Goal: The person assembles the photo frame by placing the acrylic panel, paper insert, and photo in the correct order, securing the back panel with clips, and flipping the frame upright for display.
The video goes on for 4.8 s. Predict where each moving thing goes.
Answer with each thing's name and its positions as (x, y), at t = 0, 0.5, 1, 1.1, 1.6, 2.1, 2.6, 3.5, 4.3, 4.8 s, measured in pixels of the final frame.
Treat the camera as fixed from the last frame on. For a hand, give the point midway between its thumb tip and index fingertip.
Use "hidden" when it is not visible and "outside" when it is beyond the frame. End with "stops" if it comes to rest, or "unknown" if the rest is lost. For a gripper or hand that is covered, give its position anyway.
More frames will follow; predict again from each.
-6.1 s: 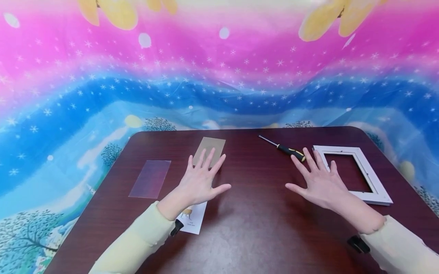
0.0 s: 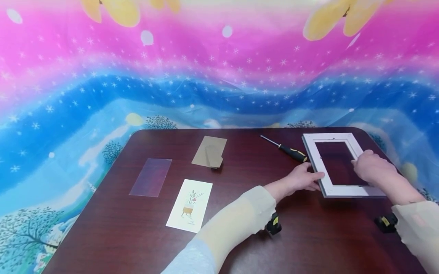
white photo frame: (341, 164) (332, 164) (317, 163) (313, 163) (295, 166) (281, 168) (271, 171) (261, 178) (257, 180) (258, 181)
left hand: (325, 173) (316, 173) (299, 173) (295, 173) (274, 172) (259, 174) (248, 173) (238, 178) stops

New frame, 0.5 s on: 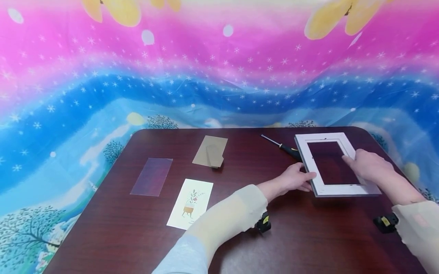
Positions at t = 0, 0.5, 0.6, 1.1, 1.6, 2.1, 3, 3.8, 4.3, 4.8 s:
white photo frame: (333, 164) (318, 163) (315, 163) (296, 165) (282, 168) (272, 171) (261, 178) (258, 180) stops
left hand: (317, 173) (300, 173) (296, 173) (275, 172) (260, 174) (249, 173) (239, 177) (237, 179) stops

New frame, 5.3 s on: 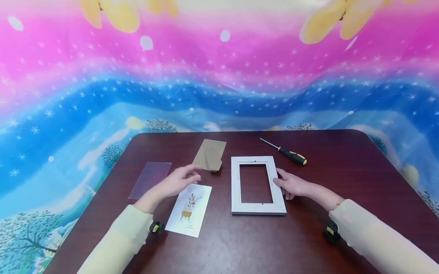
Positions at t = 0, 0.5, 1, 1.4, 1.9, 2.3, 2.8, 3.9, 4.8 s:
left hand: (203, 173) (164, 165) (156, 174) (158, 173) (157, 172) (153, 171) (150, 168) (152, 173) (146, 171)

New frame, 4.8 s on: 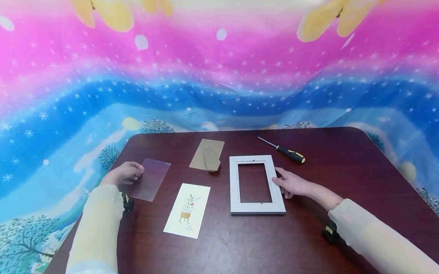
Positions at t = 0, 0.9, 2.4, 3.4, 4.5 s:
clear acrylic panel: (150, 180) (158, 161) (229, 149) (246, 160) (252, 172)
left hand: (144, 172) (142, 157) (213, 141) (232, 147) (242, 157)

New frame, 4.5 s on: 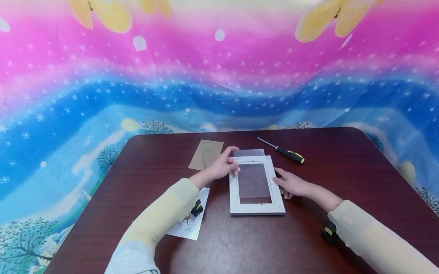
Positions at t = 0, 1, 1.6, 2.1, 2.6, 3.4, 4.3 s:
clear acrylic panel: (252, 173) (254, 180) stops
left hand: (241, 157) (245, 163) (247, 163) (246, 165) stops

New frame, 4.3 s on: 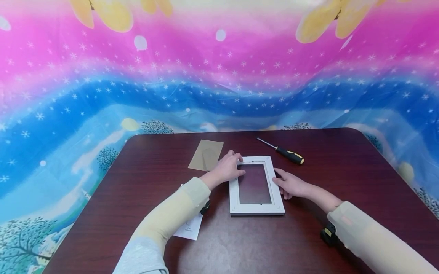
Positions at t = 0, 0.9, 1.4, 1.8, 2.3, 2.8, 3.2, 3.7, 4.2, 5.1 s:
left hand: (246, 168) (240, 164) (210, 173) (190, 181) (189, 189) (190, 191) (191, 191) (190, 193) (188, 191) (183, 187)

